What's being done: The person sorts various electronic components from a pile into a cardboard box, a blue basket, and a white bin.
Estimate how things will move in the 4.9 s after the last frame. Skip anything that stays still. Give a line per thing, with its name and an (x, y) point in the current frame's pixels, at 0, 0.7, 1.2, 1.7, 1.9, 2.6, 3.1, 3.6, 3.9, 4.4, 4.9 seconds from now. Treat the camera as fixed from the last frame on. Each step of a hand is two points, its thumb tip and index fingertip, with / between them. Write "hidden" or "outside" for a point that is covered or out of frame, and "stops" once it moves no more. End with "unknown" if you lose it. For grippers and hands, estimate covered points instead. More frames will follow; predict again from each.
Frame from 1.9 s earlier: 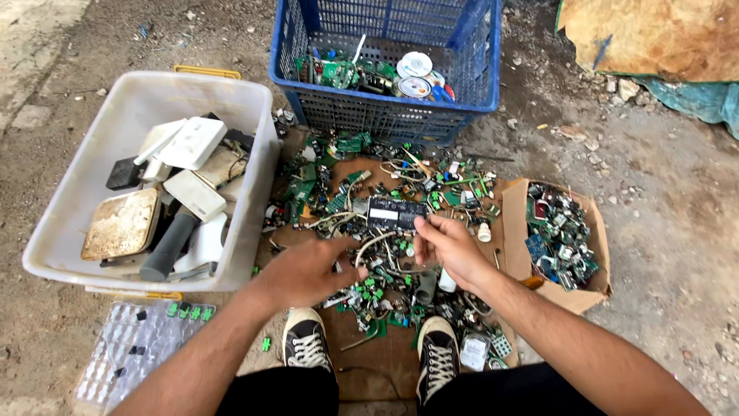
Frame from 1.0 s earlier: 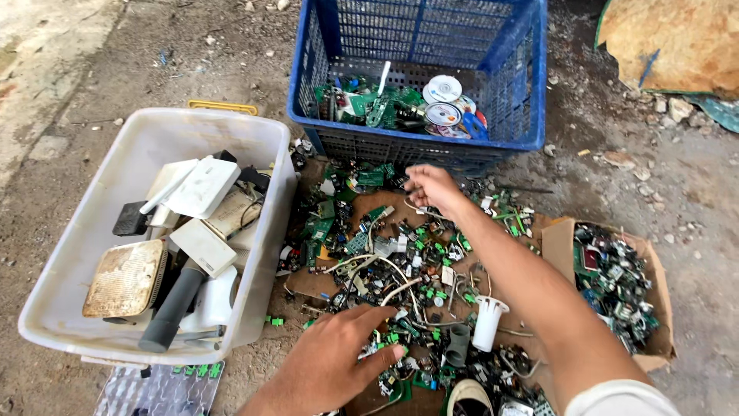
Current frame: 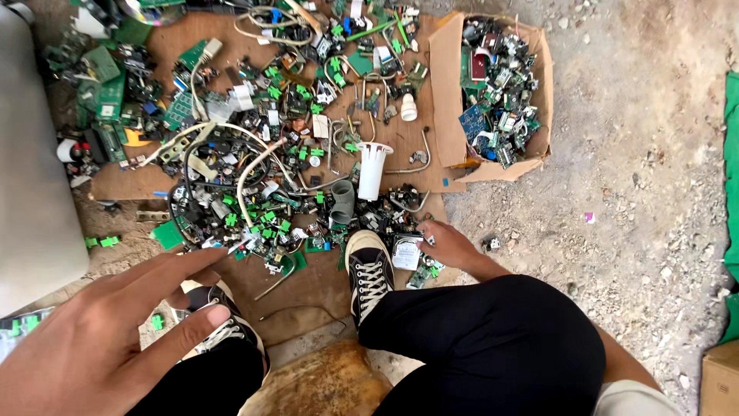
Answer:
laptop hard drive: (406, 252) (390, 207) (323, 214) (304, 233) (281, 221) (188, 191) outside outside stops
left hand: (220, 314)/(225, 255) (283, 297)/(283, 252) (288, 306)/(285, 194) (228, 317)/(257, 278) (202, 316)/(240, 280) (148, 241)/(164, 245) outside (141, 48)/(156, 68) (131, 273)/(173, 249) outside/(98, 380) (55, 377)/(61, 327)
right hand: (418, 243)/(417, 230) (402, 209)/(404, 204) (341, 195)/(334, 145) (347, 261)/(333, 240) (325, 298)/(357, 316) (276, 265)/(249, 245) (266, 242)/(248, 225) (289, 233)/(264, 209) (321, 196)/(291, 171) (350, 187)/(325, 163) (312, 257)/(305, 247)

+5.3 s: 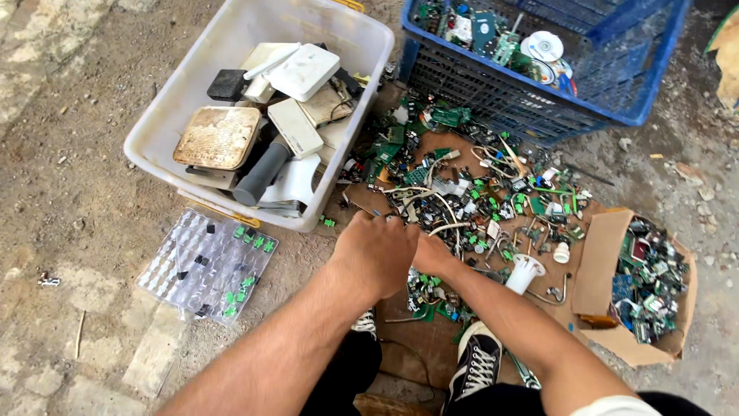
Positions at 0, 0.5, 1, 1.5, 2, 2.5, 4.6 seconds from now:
black power cord with plug: hidden (398, 213) (434, 227) (547, 282) (575, 317) (549, 344) (274, 115)
left hand: (400, 254)/(403, 242) (387, 261)/(390, 246) (397, 251)/(399, 238) (584, 291)/(525, 241) (601, 347)/(591, 348) (540, 324)/(555, 262) (236, 100)/(242, 118)
right hand: (410, 256)/(406, 252) (396, 220)/(394, 217) (448, 235)/(451, 220) (578, 306)/(561, 293) (597, 329)/(582, 346) (596, 381)/(594, 415) unknown

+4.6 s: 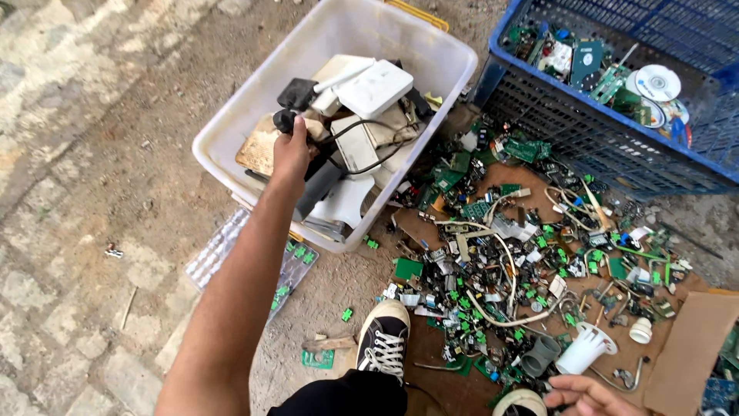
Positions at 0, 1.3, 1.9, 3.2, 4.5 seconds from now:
black power cord with plug: (335, 134) (334, 151) stops
small square green circuit board: (406, 270) (406, 270) hidden (528, 378) hidden
left hand: (300, 117)/(302, 134) (422, 319)/(413, 285) (420, 294)/(403, 269) outside (557, 256)/(551, 247)

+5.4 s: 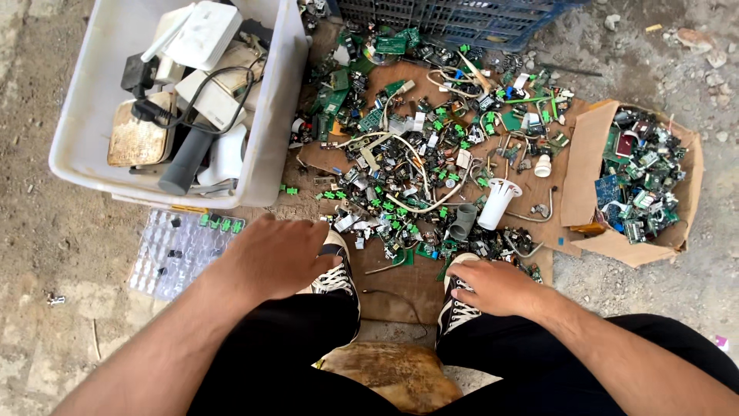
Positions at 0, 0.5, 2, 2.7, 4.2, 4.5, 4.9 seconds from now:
small silver and white connector module: hidden hidden (423, 265) (439, 261) (684, 188) hidden hidden
left hand: (341, 258)/(312, 245) (337, 246)/(317, 237) (417, 310)/(421, 253) (438, 278)/(449, 248) unknown
right hand: (452, 294)/(452, 278) (386, 251)/(394, 244) (438, 274)/(420, 277) (454, 274)/(446, 261) (685, 181)/(683, 176) (643, 170)/(638, 166) (539, 191)/(528, 191)

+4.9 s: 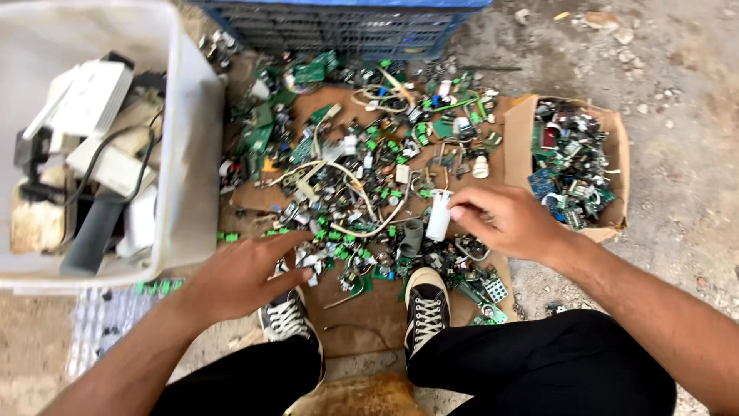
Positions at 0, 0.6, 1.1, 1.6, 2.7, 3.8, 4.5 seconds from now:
small circuit board piece with metal port: hidden hidden hidden (340, 221) (374, 319) (568, 136) (599, 193)
left hand: (306, 274)/(312, 239) (278, 288)/(281, 252) (276, 291)/(279, 257) (284, 291)/(283, 253) (357, 335)/(356, 329) (318, 278)/(331, 248) (329, 252)/(337, 231)
right hand: (456, 210)/(447, 211) (373, 240)/(378, 237) (339, 208)/(343, 187) (332, 206)/(333, 213) (398, 320)/(383, 304) (579, 154)/(575, 142) (598, 188)/(601, 183)

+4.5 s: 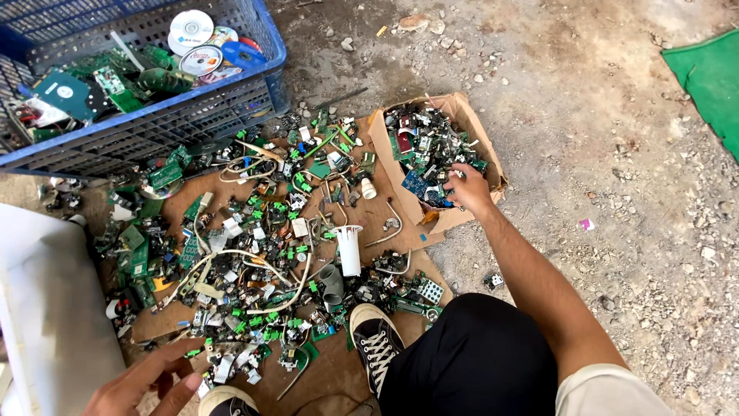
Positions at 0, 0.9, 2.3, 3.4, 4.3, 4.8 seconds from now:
small black port component: hidden hidden (247, 352) outside (265, 284) (424, 184)
left hand: (197, 375)/(203, 346) outside/(174, 381) outside/(164, 410) outside outside/(217, 386) (203, 396)/(216, 368)
right hand: (450, 173)/(453, 165) (298, 281)/(297, 275) (243, 346)/(249, 344) outside (281, 301)/(286, 297) (419, 182)/(435, 198)

